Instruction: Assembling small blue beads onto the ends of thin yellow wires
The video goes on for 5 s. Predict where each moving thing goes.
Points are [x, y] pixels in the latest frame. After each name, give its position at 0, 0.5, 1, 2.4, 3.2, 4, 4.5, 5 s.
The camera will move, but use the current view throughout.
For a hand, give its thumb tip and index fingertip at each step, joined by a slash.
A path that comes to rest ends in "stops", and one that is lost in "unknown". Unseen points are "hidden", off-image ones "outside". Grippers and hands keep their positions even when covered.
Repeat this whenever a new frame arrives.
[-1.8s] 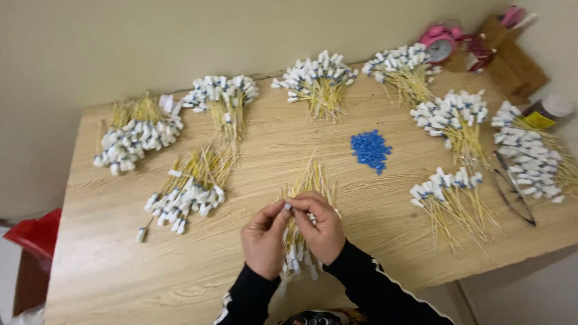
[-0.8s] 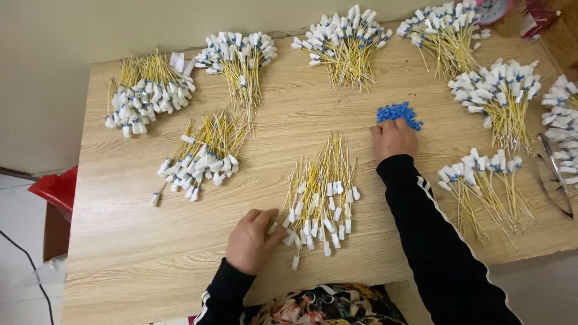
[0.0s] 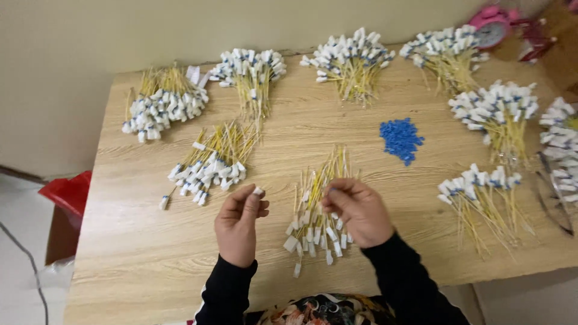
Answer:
yellow wire with white connector: [258, 190] [312, 184] [315, 190] hidden hidden hidden hidden hidden
yellow wire with white connector: hidden hidden hidden [292, 221] [291, 194] [294, 198] [295, 193] [302, 195]
small blue bead: [331, 189] [322, 194] [315, 196] hidden hidden hidden hidden hidden
small blue bead: hidden hidden hidden hidden hidden [329, 192] [325, 193] [309, 192]
left hand: [254, 196]/[255, 188] [301, 204]/[300, 192] [314, 211]/[311, 197] [294, 238]/[288, 219] [292, 213]/[288, 204] [304, 209]/[294, 198] [298, 206]/[293, 197] [308, 200]/[303, 186]
right hand: [332, 195]/[332, 186] [322, 200]/[322, 189] [319, 199]/[317, 193] [383, 146]/[387, 142] [369, 164]/[370, 162] [332, 193]/[327, 187] [328, 197]/[325, 189] [311, 195]/[308, 189]

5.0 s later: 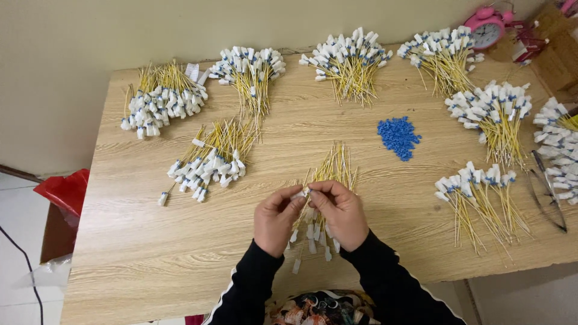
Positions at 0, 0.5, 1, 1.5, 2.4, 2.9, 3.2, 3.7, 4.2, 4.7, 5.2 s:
yellow wire with white connector: hidden hidden hidden [285, 213] [278, 212] [298, 179] [294, 178] [305, 192] stops
left hand: [308, 198]/[303, 185] [304, 203]/[302, 191] [304, 197]/[300, 187] [263, 190]/[248, 166] [284, 215]/[280, 206] [298, 197]/[293, 182] [293, 192]/[297, 178] [296, 196]/[309, 185] [302, 206]/[308, 187] stops
right hand: [311, 193]/[309, 187] [311, 195]/[308, 188] [310, 203]/[307, 183] [406, 166]/[410, 164] [384, 171]/[389, 166] [321, 189]/[322, 182] [316, 191]/[317, 182] [309, 195]/[306, 187] [311, 199]/[308, 190] [317, 193]/[312, 189] [324, 191]/[317, 183]

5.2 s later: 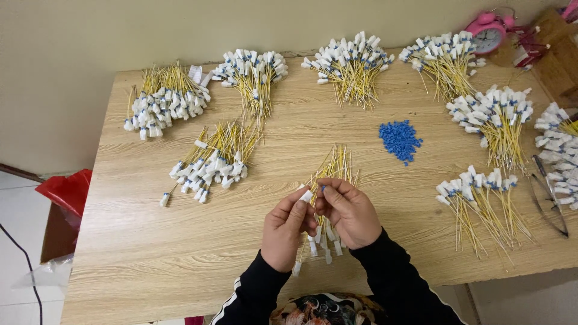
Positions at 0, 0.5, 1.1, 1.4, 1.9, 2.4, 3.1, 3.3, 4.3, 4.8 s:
yellow wire with white connector: [308, 194] [311, 196] [311, 190] [277, 176] [252, 174] stops
yellow wire with white connector: hidden hidden hidden [305, 183] [305, 183] [305, 187] [313, 185] [314, 187] [256, 169] [256, 169]
small blue bead: [322, 188] [316, 193] [309, 190] hidden hidden hidden hidden hidden hidden hidden
left hand: [304, 204]/[309, 189] [307, 208]/[312, 190] [305, 202]/[308, 191] [273, 182]/[276, 169] [285, 200]/[279, 187] [303, 192]/[301, 185] [314, 192]/[312, 184] [314, 192]/[314, 184] [282, 207]/[279, 189] [281, 235]/[280, 228]
right hand: [326, 192]/[319, 183] [321, 195]/[318, 192] [319, 202]/[310, 193] [348, 175]/[351, 171] [405, 160]/[410, 164] [369, 179]/[366, 173] [319, 181]/[319, 176] [323, 185]/[318, 179] [390, 185]/[393, 169] [411, 170]/[409, 159]

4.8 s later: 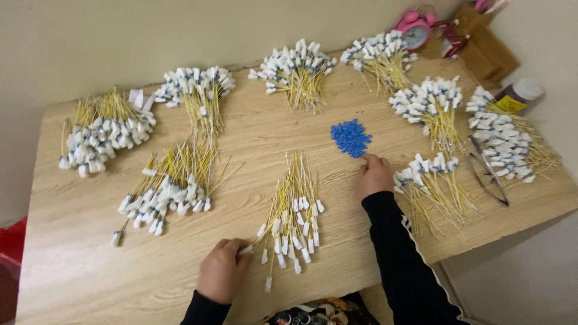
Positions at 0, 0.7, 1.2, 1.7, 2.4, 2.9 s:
yellow wire with white connector: [248, 248] [244, 231] [253, 206] [274, 203] [265, 215] [217, 184]
small blue bead: hidden hidden hidden [273, 207] [267, 210] [218, 184]
left hand: [248, 254]/[246, 246] [239, 237]/[240, 226] [253, 216]/[253, 202] [264, 219]/[269, 206] [265, 222]/[267, 210] [211, 194]/[210, 187]
right hand: [367, 166]/[364, 156] [353, 163]/[359, 161] [347, 168]/[347, 168] [276, 207]/[278, 205] [273, 216]/[267, 211] [340, 174]/[341, 162]

